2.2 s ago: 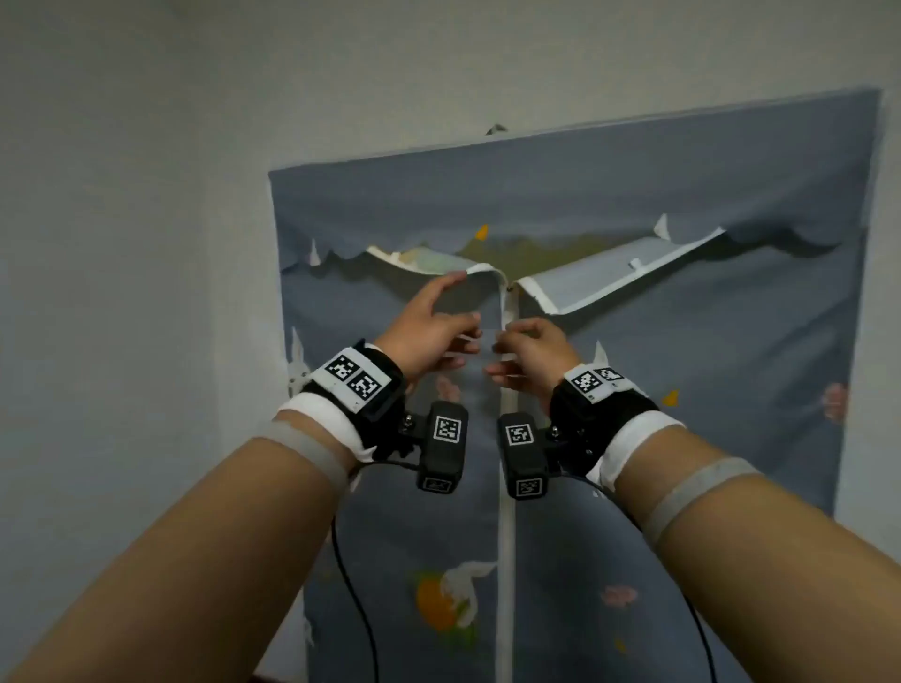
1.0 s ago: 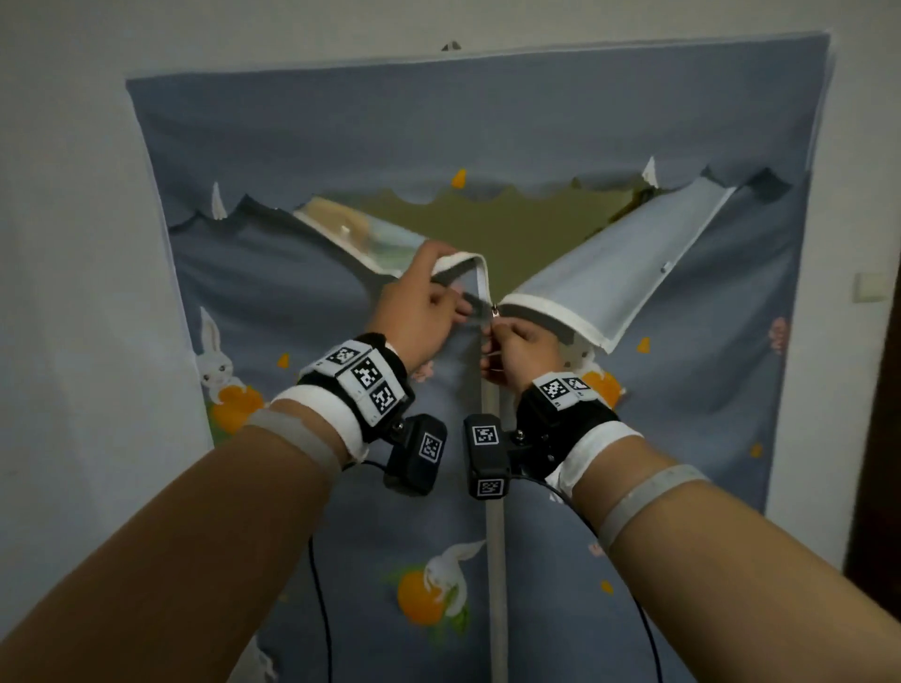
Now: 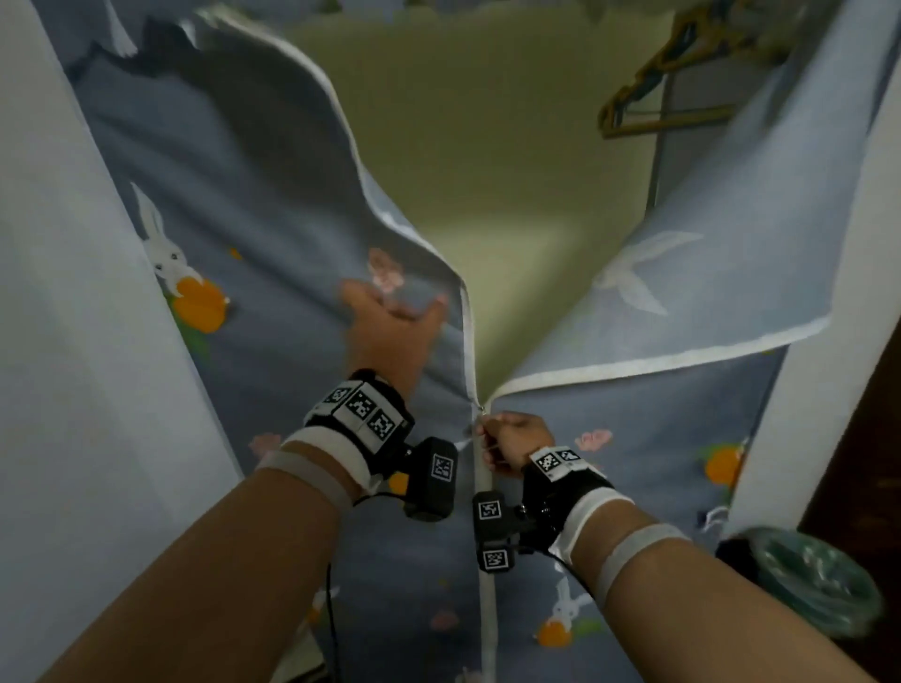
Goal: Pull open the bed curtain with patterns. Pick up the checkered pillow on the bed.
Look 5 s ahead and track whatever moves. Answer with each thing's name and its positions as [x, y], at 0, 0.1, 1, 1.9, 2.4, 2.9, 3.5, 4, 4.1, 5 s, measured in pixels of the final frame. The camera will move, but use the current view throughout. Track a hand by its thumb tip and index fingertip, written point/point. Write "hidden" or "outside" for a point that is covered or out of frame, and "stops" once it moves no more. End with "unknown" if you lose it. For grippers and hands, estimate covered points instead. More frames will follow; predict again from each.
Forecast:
blue rabbit-patterned zip curtain: [476, 401] [480, 429] [531, 537] [549, 586] [623, 488] [691, 478] [710, 442] [664, 437] [665, 431] [746, 500]
left hand: [445, 295]/[396, 300] [498, 361]/[455, 393] [452, 568]/[450, 541] [379, 620]/[369, 607] [459, 591]/[442, 574] [574, 573]/[556, 553] [671, 508]/[623, 489] [620, 523]/[613, 505] [624, 524]/[612, 495] [539, 581]/[547, 587]
right hand: [488, 427]/[478, 436] [488, 457]/[480, 467] [483, 608]/[478, 625] outside [526, 564]/[524, 533] [601, 609]/[591, 577] [660, 600]/[639, 593] [617, 529]/[637, 518] [606, 517]/[634, 497] [565, 552]/[561, 552]

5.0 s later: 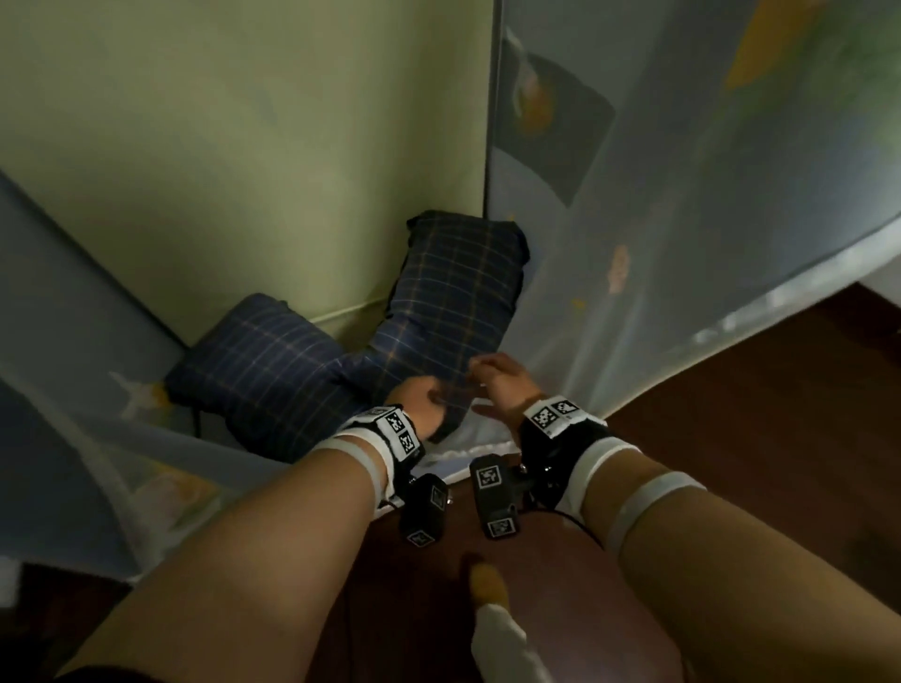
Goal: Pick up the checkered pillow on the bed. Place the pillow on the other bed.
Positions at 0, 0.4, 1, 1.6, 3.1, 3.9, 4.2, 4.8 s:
blue rabbit-patterned zip curtain: [662, 253] [592, 258] stops
blue checkered pillow: [448, 303] [450, 299] [422, 305] [341, 326] [320, 494] hidden hidden hidden
left hand: [445, 402]/[452, 404] [409, 367]/[374, 339] [386, 358]/[373, 368] [296, 282]/[297, 278] outside/[225, 628] unknown
right hand: [470, 367]/[466, 369] [464, 350]/[468, 351] [438, 367]/[460, 352] [391, 319]/[445, 359] [454, 528]/[436, 447] unknown

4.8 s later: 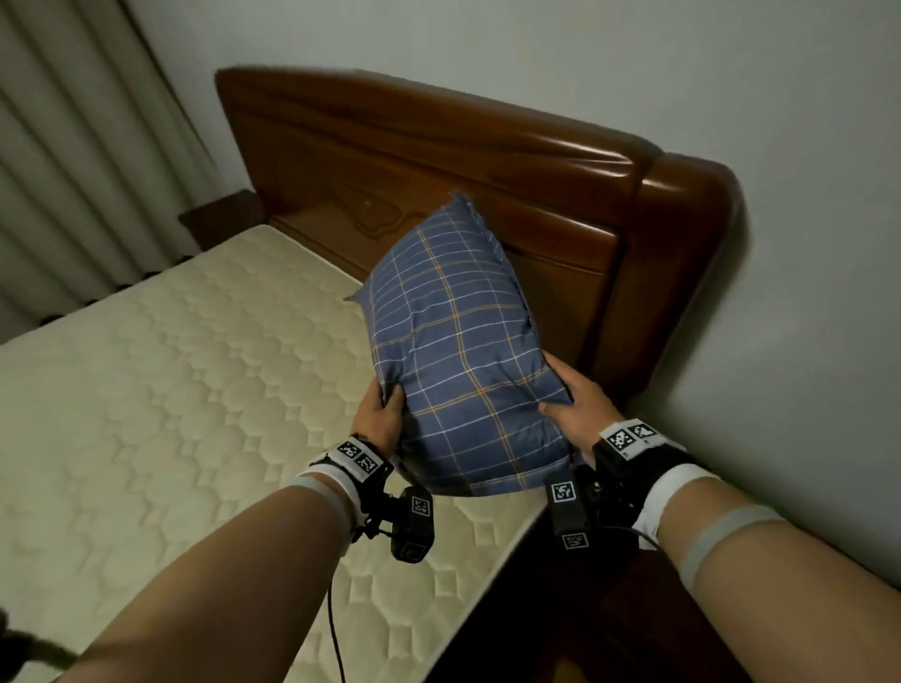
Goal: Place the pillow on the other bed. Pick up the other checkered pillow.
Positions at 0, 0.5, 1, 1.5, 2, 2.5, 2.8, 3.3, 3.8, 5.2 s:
blue checkered pillow: [458, 352] [393, 327] [318, 290] [301, 242] [305, 277] stops
left hand: [401, 384]/[398, 369] [405, 347]/[339, 313] [293, 274]/[247, 254] [263, 225]/[225, 214] [308, 242]/[306, 246] [552, 217]/[547, 223] [717, 240]/[724, 241] outside outside unknown
right hand: [536, 401]/[535, 349] [463, 312]/[455, 277] [339, 255]/[329, 233] [315, 199]/[326, 182] [334, 231]/[339, 232] [566, 213]/[556, 210] [759, 255]/[743, 246] outside outside unknown

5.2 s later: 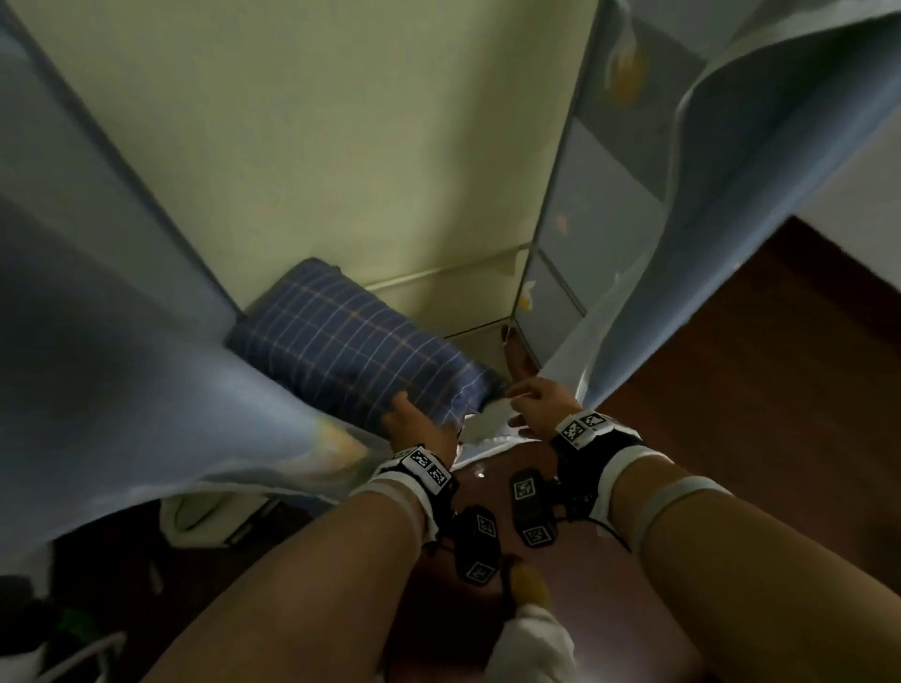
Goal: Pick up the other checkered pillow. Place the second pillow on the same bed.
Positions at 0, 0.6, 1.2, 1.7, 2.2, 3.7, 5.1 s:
blue checkered pillow: [359, 349] [394, 357] [469, 359] [492, 458] [505, 591] hidden hidden
left hand: [454, 421]/[405, 398] [433, 426]/[402, 441] [414, 401]/[411, 388] [388, 567]/[380, 518] outside unknown
right hand: [514, 401]/[503, 402] [495, 398]/[484, 393] [504, 375]/[511, 347] [605, 335]/[579, 361] [591, 676]/[568, 636] unknown

